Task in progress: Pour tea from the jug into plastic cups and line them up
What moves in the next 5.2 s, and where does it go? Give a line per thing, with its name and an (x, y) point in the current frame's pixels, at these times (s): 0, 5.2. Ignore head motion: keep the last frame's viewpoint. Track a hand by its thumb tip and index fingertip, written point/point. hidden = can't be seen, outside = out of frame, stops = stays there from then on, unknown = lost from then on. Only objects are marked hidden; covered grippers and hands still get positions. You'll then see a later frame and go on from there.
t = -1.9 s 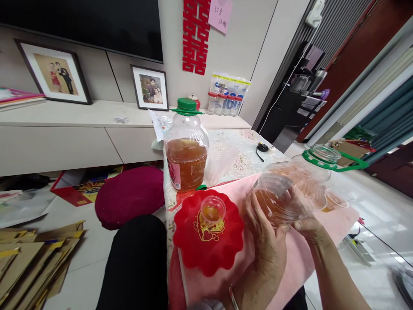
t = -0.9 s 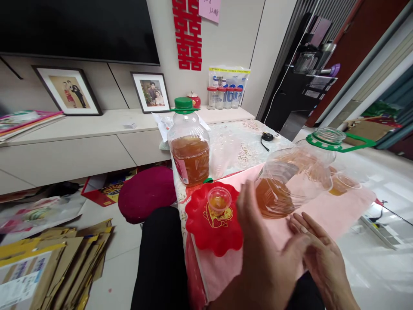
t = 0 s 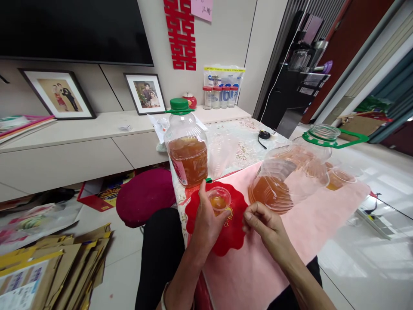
small clear plastic cup: (219, 202) (317, 174)
left hand: (228, 208)/(206, 183) (277, 234)/(293, 222)
right hand: (244, 211)/(247, 222) (295, 190)/(290, 195)

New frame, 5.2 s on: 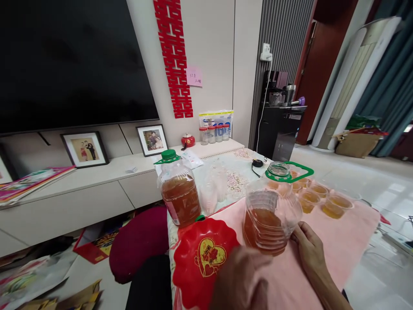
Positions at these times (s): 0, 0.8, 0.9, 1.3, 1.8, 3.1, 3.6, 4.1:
small clear plastic cup: hidden hidden hidden hidden hidden (218, 186) (214, 186) (210, 237)
left hand: (259, 279)/(270, 262) (220, 185)/(218, 183) (221, 185)/(218, 184) (219, 182)/(217, 183) (219, 179)/(223, 180) (224, 181)/(221, 178) (227, 180)/(223, 178) (209, 245)/(202, 250)

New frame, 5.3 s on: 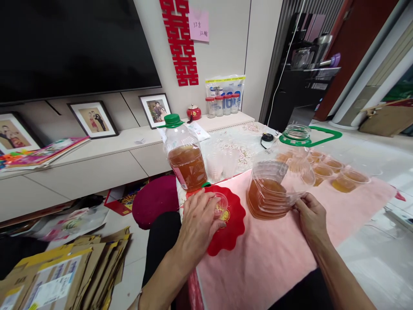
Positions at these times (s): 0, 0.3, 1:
left hand: (220, 220)/(220, 199) (285, 246)/(237, 186) (289, 215)/(245, 183)
right hand: (293, 194)/(291, 197) (297, 194)/(293, 192) (301, 194)/(290, 184)

